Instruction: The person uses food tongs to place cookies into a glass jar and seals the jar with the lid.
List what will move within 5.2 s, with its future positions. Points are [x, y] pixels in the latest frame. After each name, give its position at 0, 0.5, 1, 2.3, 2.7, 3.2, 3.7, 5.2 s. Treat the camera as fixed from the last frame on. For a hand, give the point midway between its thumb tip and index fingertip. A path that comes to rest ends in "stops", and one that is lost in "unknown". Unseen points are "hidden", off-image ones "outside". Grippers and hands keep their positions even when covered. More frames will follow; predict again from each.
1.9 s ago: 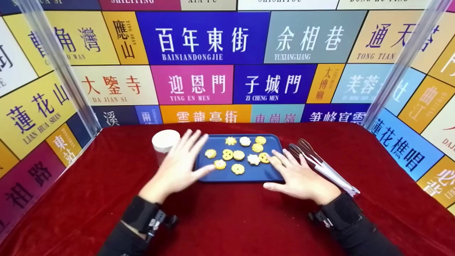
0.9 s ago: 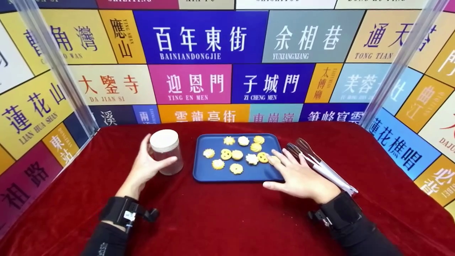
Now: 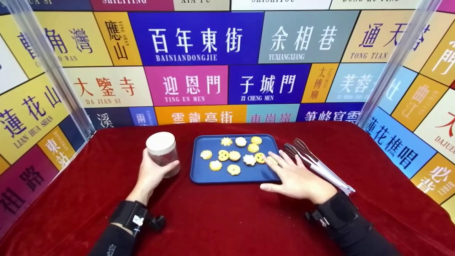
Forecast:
clear glass jar: [165, 158] [164, 151] [202, 156] [235, 200] stops
round white jar lid: [161, 142] [161, 134] [197, 135] [235, 180] stops
left hand: [171, 150] [173, 141] [214, 146] [246, 186] [245, 185] [243, 186] [245, 186] [247, 188]

